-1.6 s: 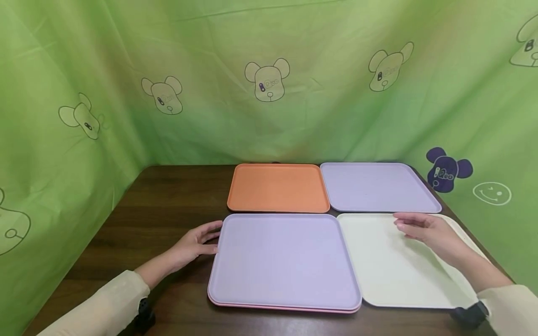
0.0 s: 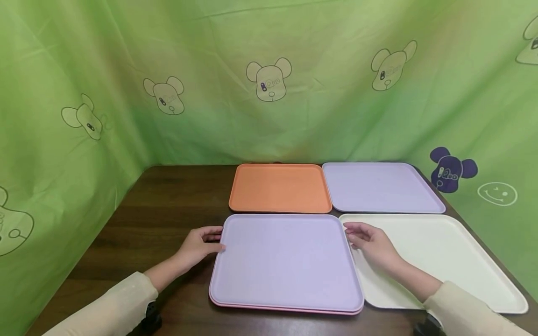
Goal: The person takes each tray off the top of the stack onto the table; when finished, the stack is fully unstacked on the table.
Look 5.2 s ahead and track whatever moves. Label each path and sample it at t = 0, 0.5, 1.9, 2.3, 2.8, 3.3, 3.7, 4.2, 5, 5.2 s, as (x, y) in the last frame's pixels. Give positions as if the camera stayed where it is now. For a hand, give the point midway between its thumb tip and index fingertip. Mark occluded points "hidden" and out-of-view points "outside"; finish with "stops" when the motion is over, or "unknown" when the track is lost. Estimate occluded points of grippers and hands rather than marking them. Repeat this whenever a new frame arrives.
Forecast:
lavender plastic tray: (285, 259) (285, 259) (284, 259) (284, 258) (275, 257) (262, 252) (259, 251) (253, 251) (237, 238) (233, 233)
left hand: (238, 238) (237, 239) (237, 239) (236, 237) (228, 232) (218, 232) (216, 236) (210, 231) (191, 226) (186, 224)

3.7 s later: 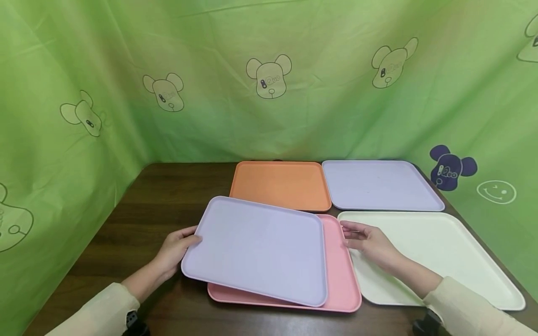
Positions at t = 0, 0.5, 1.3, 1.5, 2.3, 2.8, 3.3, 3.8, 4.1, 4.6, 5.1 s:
lavender plastic tray: (259, 248) (253, 248) (236, 236) (232, 230) (205, 206) (185, 190) (178, 189) (178, 189) (178, 191) (182, 190) (184, 192)
left hand: (216, 233) (209, 228) (191, 223) (185, 221) (161, 202) (146, 191) (140, 190) (142, 188) (142, 189) (149, 191) (156, 201)

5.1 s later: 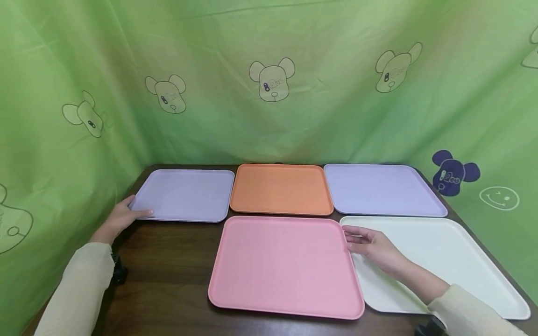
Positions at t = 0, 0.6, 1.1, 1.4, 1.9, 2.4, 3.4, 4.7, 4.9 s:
left hand: (156, 202) (155, 210) (155, 208) (156, 207) (158, 204) (157, 202) (215, 216) (239, 239) (238, 239)

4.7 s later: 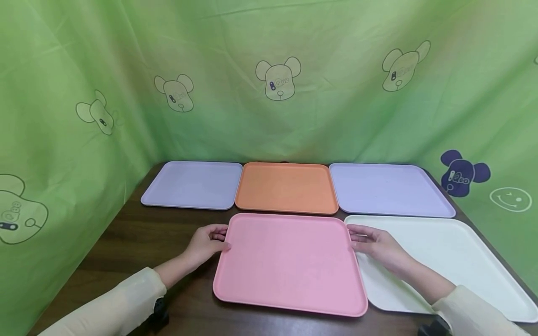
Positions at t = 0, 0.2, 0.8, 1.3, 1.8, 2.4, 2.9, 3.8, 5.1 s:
pink plastic tray: (290, 261) (290, 261) (282, 269) (281, 269) (273, 266) (255, 263) (228, 248) (175, 237) (165, 245)
left hand: (244, 236) (243, 236) (237, 233) (236, 235) (228, 231) (215, 227) (190, 221) (139, 216) (135, 222)

